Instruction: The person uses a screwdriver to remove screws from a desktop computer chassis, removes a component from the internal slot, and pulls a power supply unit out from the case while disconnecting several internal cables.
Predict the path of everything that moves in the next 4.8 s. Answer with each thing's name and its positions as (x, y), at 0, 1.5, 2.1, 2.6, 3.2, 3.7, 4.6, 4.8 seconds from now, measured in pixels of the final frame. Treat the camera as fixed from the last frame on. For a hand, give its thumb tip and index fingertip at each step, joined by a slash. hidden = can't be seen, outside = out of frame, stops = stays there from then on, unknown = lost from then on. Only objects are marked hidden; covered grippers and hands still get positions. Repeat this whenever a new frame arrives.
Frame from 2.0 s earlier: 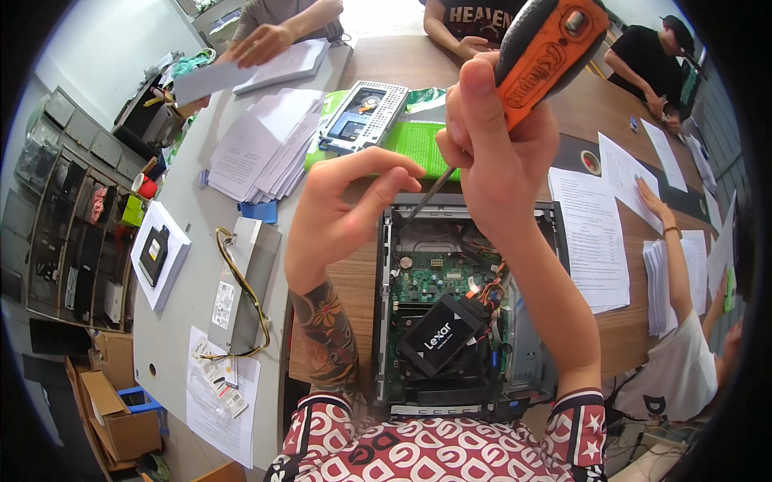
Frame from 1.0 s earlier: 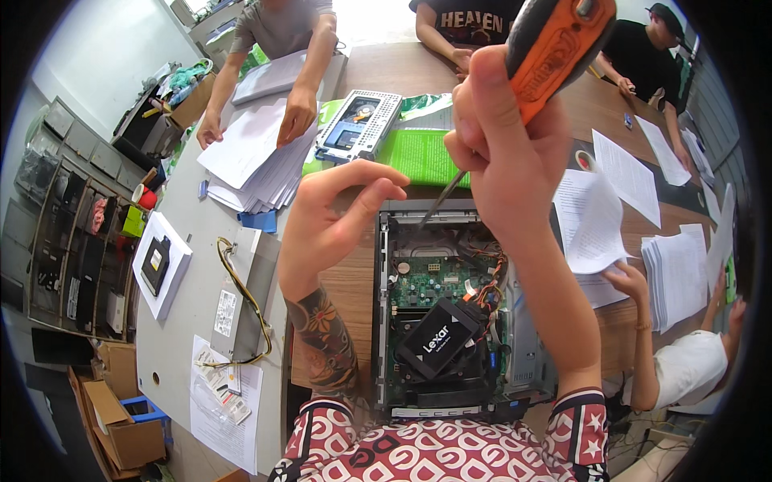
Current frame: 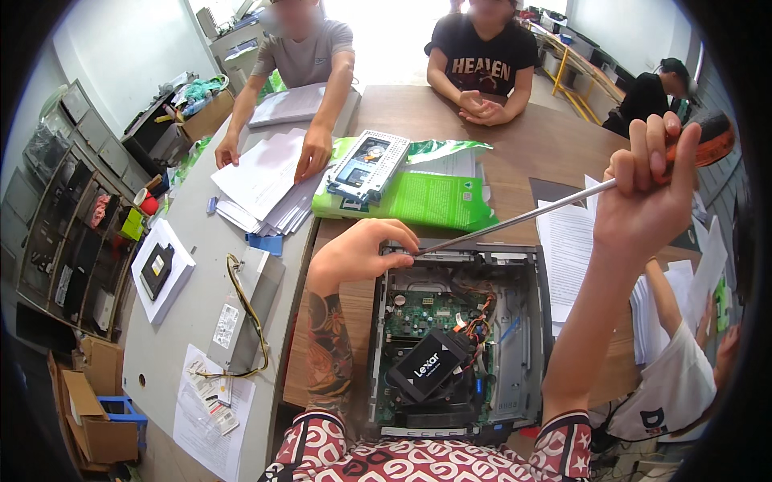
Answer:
long screwdriver with orange and black handle: (591, 190) (587, 181) (597, 173) (598, 183) (592, 193) (585, 190) (449, 176) (440, 175)
left hand: (408, 266)/(415, 251) (394, 258)/(396, 251) (375, 218)/(368, 212) (385, 212)/(389, 206) (399, 234)/(410, 201) (408, 241)/(426, 204) (413, 262)/(415, 252) (408, 262)/(410, 256)
right hand: (695, 134)/(672, 134) (685, 127)/(656, 123) (699, 151)/(673, 141) (705, 158)/(686, 156) (710, 163)/(689, 157) (698, 143)/(683, 144) (448, 74)/(438, 109) (421, 98)/(408, 117)

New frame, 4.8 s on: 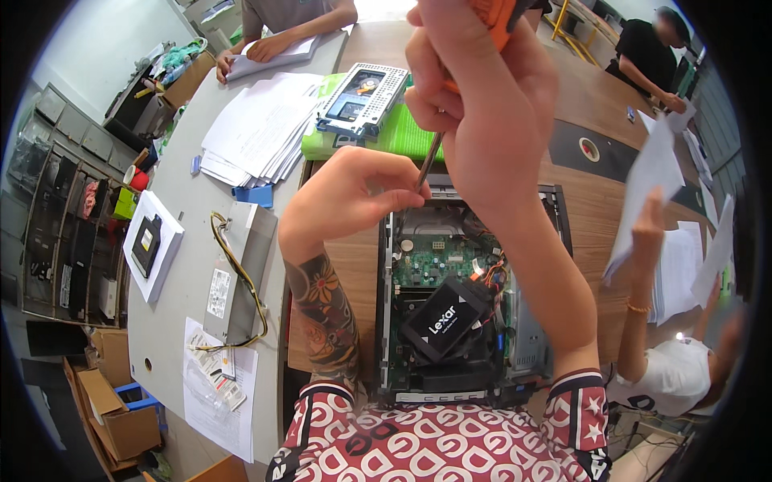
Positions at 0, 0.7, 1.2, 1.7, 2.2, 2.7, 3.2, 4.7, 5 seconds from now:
long screwdriver with orange and black handle: (458, 89) (410, 64) (411, 59) (399, 76) (428, 90) (437, 96) (418, 109) (405, 110) (373, 102)
left hand: (417, 201)/(419, 193) (402, 197)/(403, 188) (399, 198)/(408, 187) (388, 190)/(404, 186) (402, 189)/(414, 188) (407, 199)/(404, 189) (403, 204)/(399, 190) (403, 164)/(406, 138) (391, 153)/(390, 148)
right hand: outside/(418, 6) (331, 11)/(342, 21) (338, 15)/(347, 35) (365, 47)/(352, 26) (417, 95)/(362, 92) (422, 122)/(378, 118) (397, 137)/(396, 117) (392, 187)/(392, 168) (394, 198)/(379, 182)

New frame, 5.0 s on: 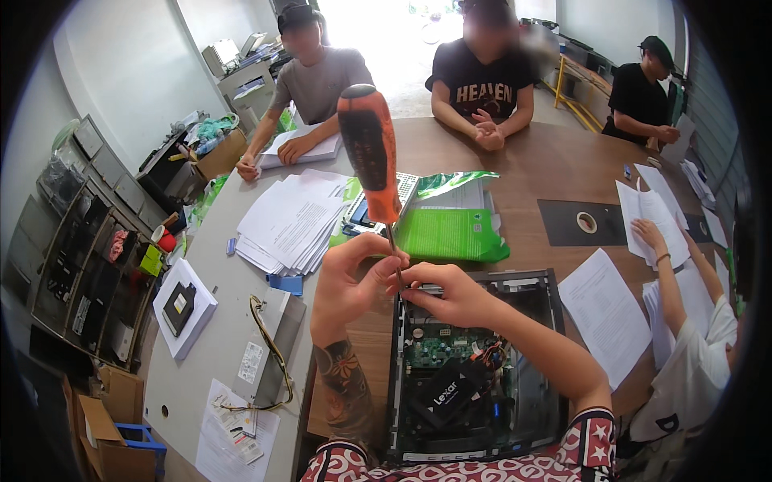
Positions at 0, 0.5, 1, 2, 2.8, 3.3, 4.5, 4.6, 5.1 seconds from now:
long screwdriver with orange and black handle: (386, 218) (389, 227) (385, 218) (385, 212) (383, 233) (394, 236) (386, 232) stops
left hand: (400, 261)/(399, 257) (402, 274)/(395, 260) (395, 263)/(393, 239) (399, 258)/(400, 252) (403, 275)/(393, 266) (404, 277)/(400, 270) (403, 275)/(392, 265) (404, 275)/(392, 265) (402, 283)/(400, 238)
right hand: (403, 296)/(392, 283) (397, 300)/(401, 289) (397, 298)/(396, 289) (405, 299)/(400, 288) (405, 303)/(394, 302) (404, 304)/(399, 297) (402, 306)/(393, 302) (402, 306)/(393, 301) (401, 305)/(399, 298)

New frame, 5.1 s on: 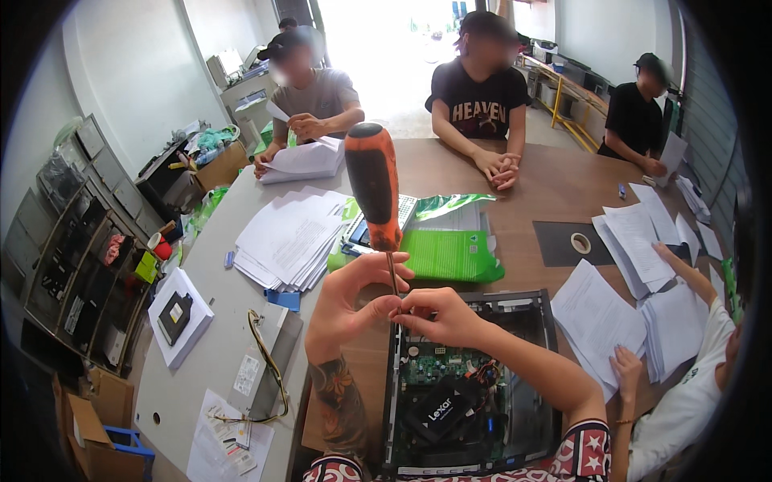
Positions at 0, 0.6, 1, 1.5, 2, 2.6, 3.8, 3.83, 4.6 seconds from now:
long screwdriver with orange and black handle: (387, 247) (386, 237) (387, 253) (389, 242) (391, 246) (385, 246) (396, 240) (404, 240) (403, 237)
left hand: (402, 301)/(400, 258) (392, 276)/(396, 264) (397, 292)/(392, 280) (395, 285)/(394, 268) (405, 285)/(394, 270) (403, 279)/(400, 274) (410, 283)/(393, 270) (413, 282)/(395, 267) (367, 256)/(391, 229)
right hand: (398, 323)/(396, 316) (396, 322)/(392, 313) (397, 322)/(390, 313) (397, 322)/(391, 314) (398, 323)/(392, 315) (398, 323)/(390, 316) (396, 325)/(389, 314) (397, 325)/(390, 313) (403, 210)/(375, 209)

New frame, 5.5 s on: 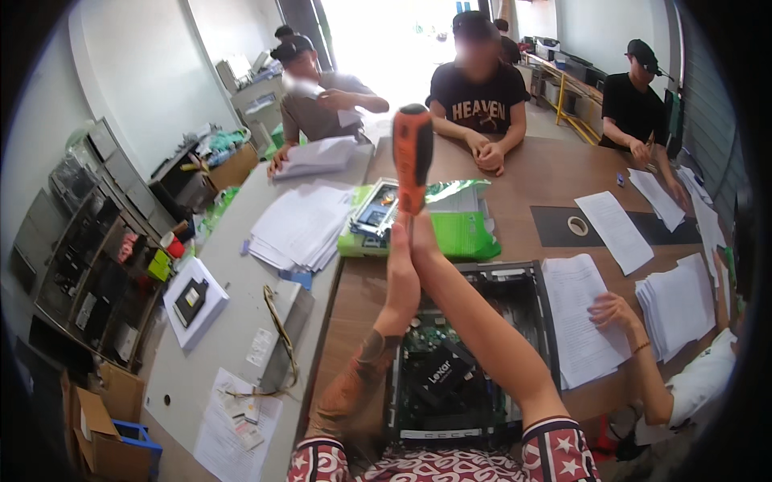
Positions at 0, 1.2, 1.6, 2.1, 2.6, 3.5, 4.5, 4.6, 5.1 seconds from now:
long screwdriver with orange and black handle: (411, 212) (439, 219) (440, 207) (378, 191) (380, 187) (412, 215) (371, 203) (380, 202) (374, 207)
left hand: (390, 222)/(402, 207) (437, 228)/(416, 217) (420, 224)/(417, 220) (394, 236)/(392, 228) (397, 258)/(399, 253) (407, 274)/(408, 269) (412, 139)/(387, 171) (416, 145)/(392, 174) (405, 168)/(378, 175)
right hand: (418, 175)/(381, 175) (450, 214)/(464, 224) (440, 223)/(443, 236) (394, 262)/(393, 263) (396, 282)/(392, 273) (404, 295)/(399, 288) (393, 296)/(404, 293) stops

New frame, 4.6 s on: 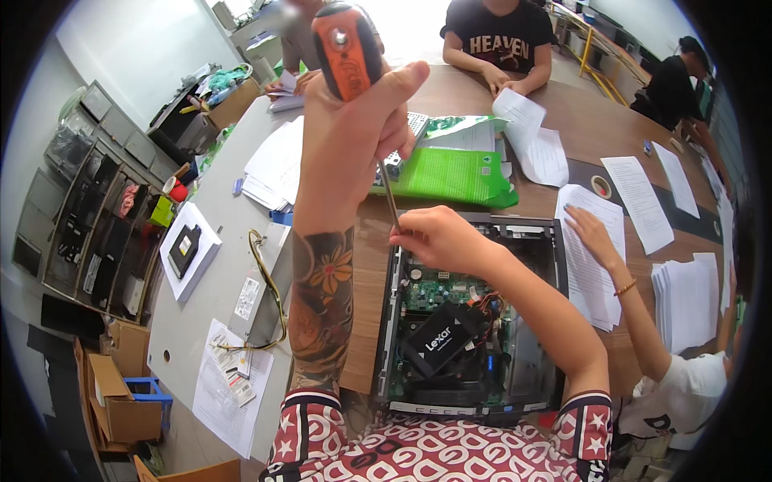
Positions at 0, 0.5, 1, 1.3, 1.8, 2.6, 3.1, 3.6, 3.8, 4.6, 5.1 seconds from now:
long screwdriver with orange and black handle: (373, 135) (365, 141) (373, 141) (371, 155) (381, 137) (419, 117) (377, 123) (379, 156) (399, 140) (403, 126) (376, 130)
left hand: (417, 62)/(382, 99) (402, 91)/(364, 101) (420, 79)/(387, 101) (414, 103)/(381, 116) (424, 73)/(397, 98) (459, 81)/(432, 73) (387, 104)/(351, 72) (386, 207)/(401, 193) (402, 202)/(406, 186) (410, 201)/(409, 192) (404, 207)/(396, 190)
right hand: (393, 244)/(406, 239) (392, 245)/(403, 239) (392, 242)/(406, 237) (392, 249)/(403, 244) (395, 242)/(406, 239) (394, 235)/(399, 203) (391, 239)/(402, 230) (392, 252)/(386, 234) (400, 251)/(403, 219) (398, 251)/(411, 242) (414, 248)/(420, 237)

